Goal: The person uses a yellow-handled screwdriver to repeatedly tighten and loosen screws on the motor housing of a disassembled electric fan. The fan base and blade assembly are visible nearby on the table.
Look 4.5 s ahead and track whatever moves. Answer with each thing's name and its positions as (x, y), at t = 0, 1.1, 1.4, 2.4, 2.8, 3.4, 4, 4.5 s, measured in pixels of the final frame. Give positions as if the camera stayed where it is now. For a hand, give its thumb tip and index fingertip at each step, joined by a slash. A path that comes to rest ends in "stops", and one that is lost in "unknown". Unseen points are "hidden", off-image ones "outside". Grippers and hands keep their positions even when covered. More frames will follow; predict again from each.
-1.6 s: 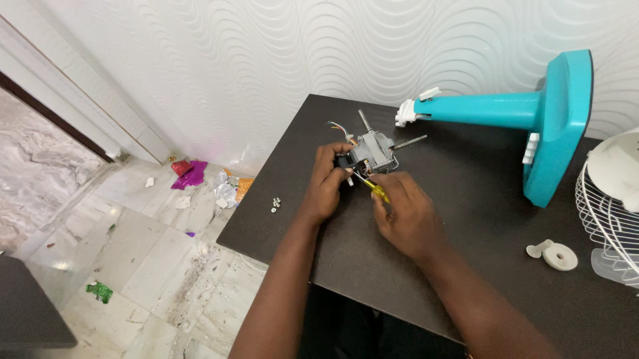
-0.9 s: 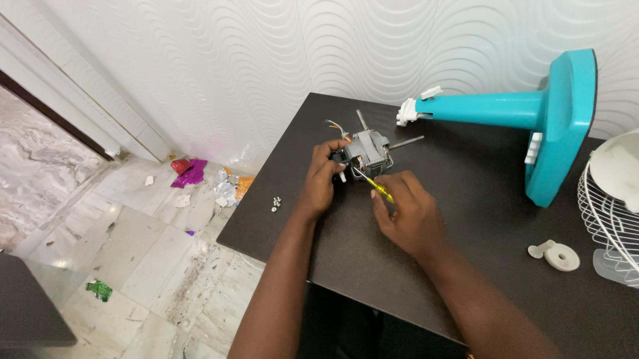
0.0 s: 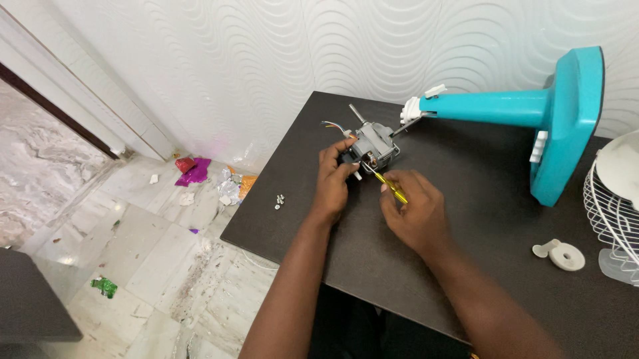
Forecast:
yellow-handled screwdriver: (385, 182) (383, 181) (385, 181) (384, 182) (385, 182) (382, 179) (382, 181) (399, 179)
right hand: (384, 188)/(387, 175) (385, 186)/(386, 175) (386, 188)/(388, 169) (379, 192)/(394, 160) (381, 189)/(394, 160) (384, 186)/(392, 160) (383, 184)/(385, 171) (391, 182)/(403, 175)

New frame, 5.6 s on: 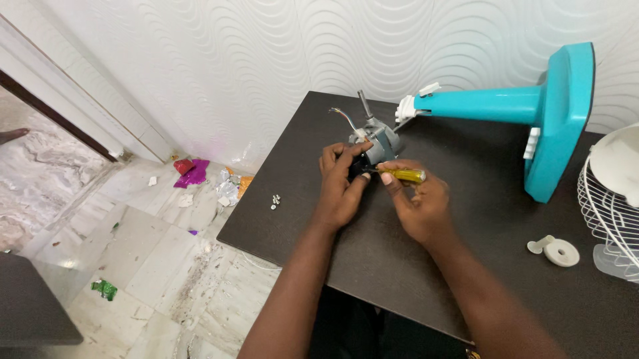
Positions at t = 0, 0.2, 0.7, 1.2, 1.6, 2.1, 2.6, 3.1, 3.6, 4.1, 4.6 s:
grey fan motor with black rear part: (375, 144) (374, 143) (374, 143) (362, 142) (363, 142) (361, 142) (359, 142) (363, 142) (364, 144) stops
left hand: (366, 179)/(368, 145) (367, 180)/(367, 145) (362, 175)/(357, 156) (352, 166)/(349, 155) (344, 159)/(350, 155) (341, 159)/(348, 154) (339, 159)/(347, 155) (342, 160)/(351, 156) (343, 162)/(350, 155) (344, 162)/(353, 157) (348, 165)/(356, 159)

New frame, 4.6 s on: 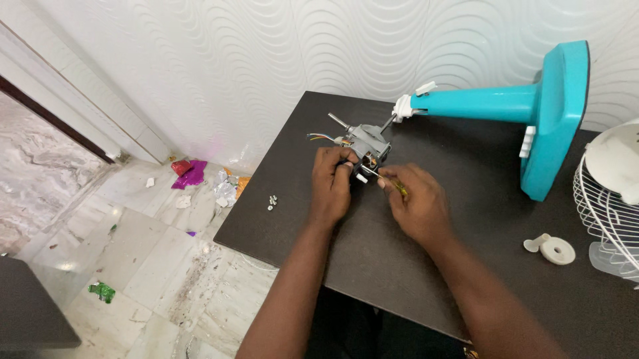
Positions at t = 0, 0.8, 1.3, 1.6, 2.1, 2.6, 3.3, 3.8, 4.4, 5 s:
yellow-handled screwdriver: (387, 181) (406, 163) (391, 162) (428, 167) (411, 177) (409, 179) (410, 173) (405, 174) (406, 180) (399, 175)
grey fan motor with black rear part: (366, 146) (375, 149) (380, 148) (380, 151) (382, 151) (383, 151) (383, 151) (383, 150) (375, 148) (370, 145)
left hand: (346, 165)/(354, 158) (365, 177)/(356, 157) (368, 182)/(361, 161) (368, 185)/(364, 163) (369, 186)/(366, 163) (373, 185)/(367, 165) (372, 189)/(370, 168) (373, 185)/(369, 165) (363, 173)/(360, 155) (357, 169)/(353, 155)
right hand: (383, 185)/(384, 172) (397, 170)/(406, 146) (395, 166)/(392, 161) (400, 164)/(397, 168) (385, 174)/(389, 172) (382, 177)/(388, 173) (385, 175)/(390, 172) (383, 175)/(385, 172) (395, 176)/(395, 170) (389, 174)/(390, 165)

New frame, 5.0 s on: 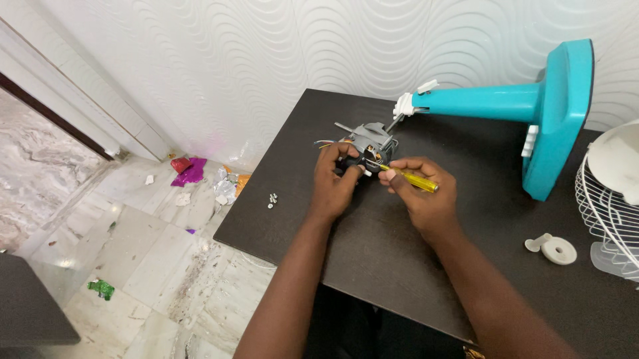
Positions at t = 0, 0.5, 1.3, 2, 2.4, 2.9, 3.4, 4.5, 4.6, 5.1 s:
yellow-handled screwdriver: (401, 175) (402, 173) (398, 172) (389, 173) (390, 171) (391, 174) (391, 177) (385, 177) stops
right hand: (391, 173)/(392, 165) (391, 174)/(392, 165) (389, 178)/(394, 168) (392, 173)/(393, 168) (395, 171)/(403, 154) (388, 177)/(400, 154) (385, 182)/(395, 157) (388, 179)/(391, 163) stops

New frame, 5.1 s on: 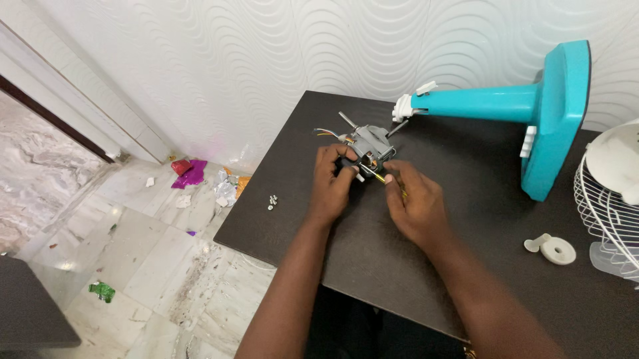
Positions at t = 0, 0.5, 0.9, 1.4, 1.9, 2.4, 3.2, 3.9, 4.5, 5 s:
yellow-handled screwdriver: (381, 179) (382, 180) (393, 173) (410, 169) (404, 175) (404, 176) (405, 174) (403, 177) stops
left hand: (352, 169)/(353, 158) (350, 168)/(353, 156) (354, 172)/(353, 157) (366, 176)/(354, 156) (365, 179)/(357, 159) (364, 182)/(358, 164) stops
right hand: (386, 178)/(386, 162) (380, 180)/(387, 167) (392, 184)/(396, 166) (398, 169)/(400, 160) (391, 175)/(391, 167) (386, 180)/(389, 169) (389, 173)/(385, 167) (387, 177)/(383, 170) stops

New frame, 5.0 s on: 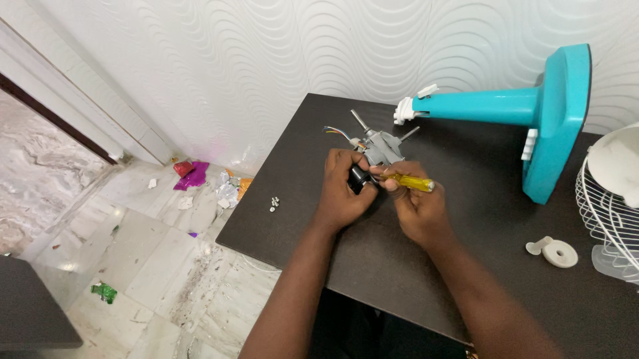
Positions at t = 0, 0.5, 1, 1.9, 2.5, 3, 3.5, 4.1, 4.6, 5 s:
yellow-handled screwdriver: (404, 181) (398, 181) (405, 181) (394, 175) stops
grey fan motor with black rear part: (380, 152) (383, 151) (375, 150) (368, 144) stops
left hand: (369, 185)/(364, 166) (372, 186)/(366, 169) (365, 175)/(357, 158) (355, 165)/(348, 152) (353, 167)/(347, 154) (353, 167)/(347, 154) (358, 170)/(350, 155) (369, 176)/(352, 153) stops
right hand: (388, 181)/(383, 173) (381, 182)/(379, 172) (393, 177)/(387, 167) (389, 175)/(394, 170) (386, 180)/(392, 171) (392, 170)/(399, 153) stops

